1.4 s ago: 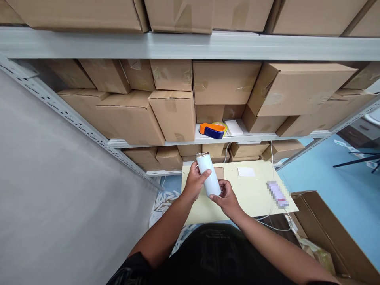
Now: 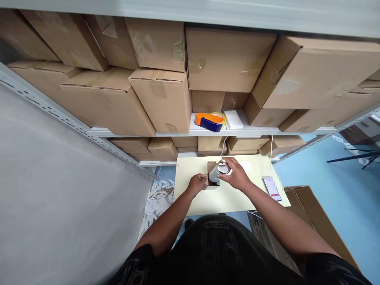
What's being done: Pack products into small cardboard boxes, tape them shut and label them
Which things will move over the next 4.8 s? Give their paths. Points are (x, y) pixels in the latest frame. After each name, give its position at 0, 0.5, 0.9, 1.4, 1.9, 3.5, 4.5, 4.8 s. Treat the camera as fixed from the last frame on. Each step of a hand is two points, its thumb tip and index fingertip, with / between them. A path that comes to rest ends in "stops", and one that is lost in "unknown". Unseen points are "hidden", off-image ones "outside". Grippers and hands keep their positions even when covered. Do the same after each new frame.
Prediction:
white tumbler with metal lid: (218, 171) (217, 179) (216, 180) (216, 180) hidden hidden hidden hidden
green and white product box: (213, 178) (214, 178) (214, 179) (216, 177) (217, 180) (210, 177) (190, 163) (190, 163)
left hand: (208, 177)/(206, 180) (210, 177)/(209, 180) (210, 179)/(210, 179) (213, 179)/(212, 167) (212, 185)/(214, 180) (207, 189)/(205, 177) (177, 210)/(177, 208) (192, 242)/(192, 239)
right hand: (217, 176)/(220, 158) (216, 186)/(214, 172) (215, 188)/(216, 172) (219, 185)/(220, 175) (220, 187)/(220, 176) (213, 188)/(210, 179) (210, 190)/(210, 189) (218, 192)/(217, 190)

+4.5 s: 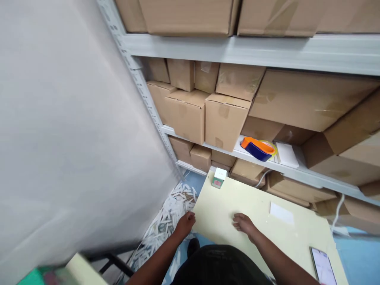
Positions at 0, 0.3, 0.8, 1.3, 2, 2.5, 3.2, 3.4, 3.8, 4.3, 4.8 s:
orange and blue tape dispenser: (258, 149) (258, 149) (258, 149) (258, 149) (258, 149) (251, 144) (264, 217) (265, 226) (267, 229) (276, 231) (276, 231)
left hand: (195, 219)/(195, 217) (198, 263)/(198, 260) outside outside outside (212, 272)/(211, 271) (199, 250)/(200, 248) (203, 258)/(204, 255) (221, 269)/(221, 269) outside outside
right hand: (233, 218)/(233, 217) (242, 226)/(240, 223) (217, 243)/(216, 236) outside (271, 213)/(267, 205) (257, 151)/(260, 147) (271, 230)/(272, 224) (272, 238)/(273, 234) (281, 245)/(280, 243) (258, 249)/(260, 254) outside

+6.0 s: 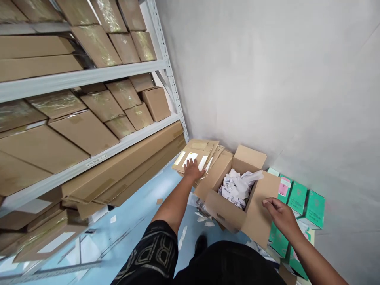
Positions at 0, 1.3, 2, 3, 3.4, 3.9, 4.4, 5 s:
small brown shipping carton: (194, 156) (362, 275) hidden hidden hidden hidden hidden hidden
left hand: (205, 170)/(195, 160) (274, 252)/(282, 241) unknown
right hand: (264, 202)/(263, 205) outside unknown

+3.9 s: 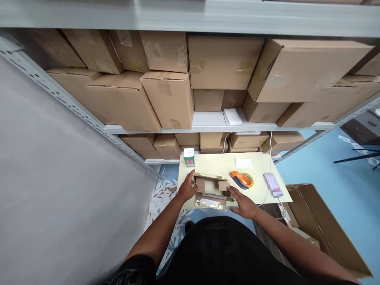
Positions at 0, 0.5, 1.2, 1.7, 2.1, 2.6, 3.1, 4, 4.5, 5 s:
orange and blue tape dispenser: (241, 180) (241, 180) (241, 178) (219, 179) (212, 183) (213, 180) (219, 183) (219, 184) (220, 184) (246, 181)
left hand: (196, 186)/(195, 170) (198, 183)/(201, 178) (205, 189)/(209, 186) unknown
right hand: (232, 205)/(228, 186) (228, 191)/(229, 185) (244, 184)/(243, 183) (224, 175)/(228, 183) (214, 177)/(220, 183) (215, 174)/(222, 181) (222, 177)/(228, 185) (220, 179)/(224, 183) (222, 178)/(225, 182) (247, 176)/(255, 183)

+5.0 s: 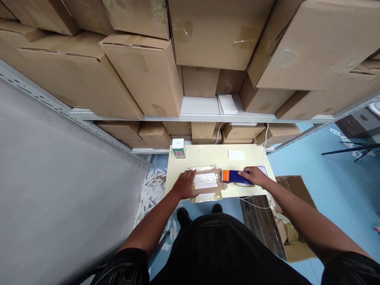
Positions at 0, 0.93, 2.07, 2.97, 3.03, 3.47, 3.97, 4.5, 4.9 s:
orange and blue tape dispenser: (237, 177) (246, 186) (244, 174) stops
small brown shipping carton: (205, 183) (208, 182) (210, 178) (211, 174) (211, 175) (212, 181) (217, 184) (198, 243) outside
left hand: (198, 194)/(197, 170) (199, 193)/(198, 170) (192, 197)/(193, 181) (191, 181)/(191, 179) (193, 184)/(191, 178) (200, 189)/(192, 178) (198, 191)/(197, 188) (178, 281)/(172, 262) outside
right hand: (238, 173)/(246, 179) (253, 178)/(250, 184) (226, 184)/(227, 184) (231, 178)/(228, 178) (229, 180)/(227, 180) (225, 185)/(224, 182) (230, 182)/(229, 182) (213, 208)/(217, 212) outside

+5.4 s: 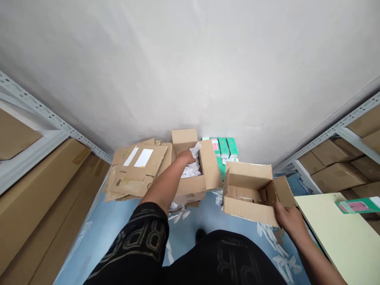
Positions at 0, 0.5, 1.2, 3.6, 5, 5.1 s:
green and white product box: (359, 206) (359, 206) (359, 206) (360, 195) (372, 241) (365, 238)
small brown shipping carton: (252, 193) (254, 192) (255, 191) outside stops
wad of crumpled white paper: hidden hidden (254, 190) (371, 233) hidden hidden
right hand: (274, 201)/(274, 214) (275, 205)/(274, 218) (275, 201)/(274, 211) outside outside outside

